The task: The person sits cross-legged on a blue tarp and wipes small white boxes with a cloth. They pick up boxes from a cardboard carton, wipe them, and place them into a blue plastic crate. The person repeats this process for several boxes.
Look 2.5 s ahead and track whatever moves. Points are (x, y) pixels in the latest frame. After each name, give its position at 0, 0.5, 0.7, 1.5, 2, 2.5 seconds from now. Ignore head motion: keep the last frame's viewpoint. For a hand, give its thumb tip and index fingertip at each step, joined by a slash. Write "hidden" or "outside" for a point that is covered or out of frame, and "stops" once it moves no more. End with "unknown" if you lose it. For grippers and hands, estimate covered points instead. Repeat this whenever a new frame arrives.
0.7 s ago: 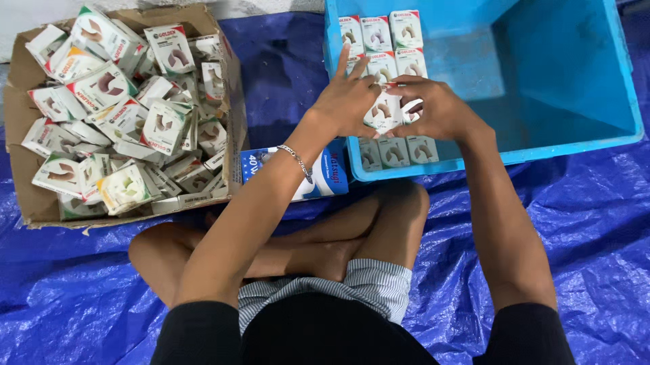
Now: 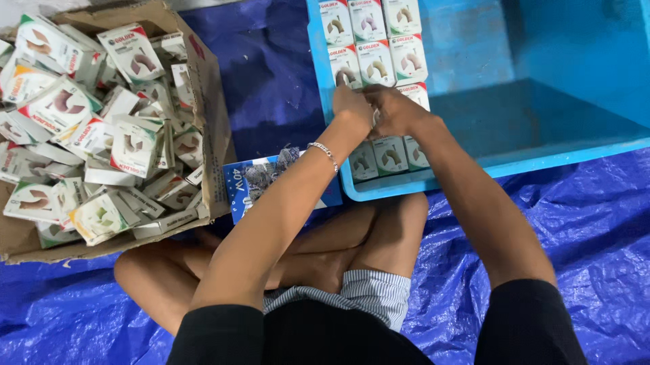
left hand: (361, 123)/(360, 118) (359, 135)/(356, 112) (362, 130)/(357, 116) (317, 147)/(309, 149) (186, 178)/(178, 169) (193, 187)/(189, 195)
right hand: (364, 139)/(358, 109) (373, 124)/(370, 125) (370, 134)/(369, 127) (314, 155)/(313, 159) (187, 178)/(185, 175) (212, 184)/(221, 182)

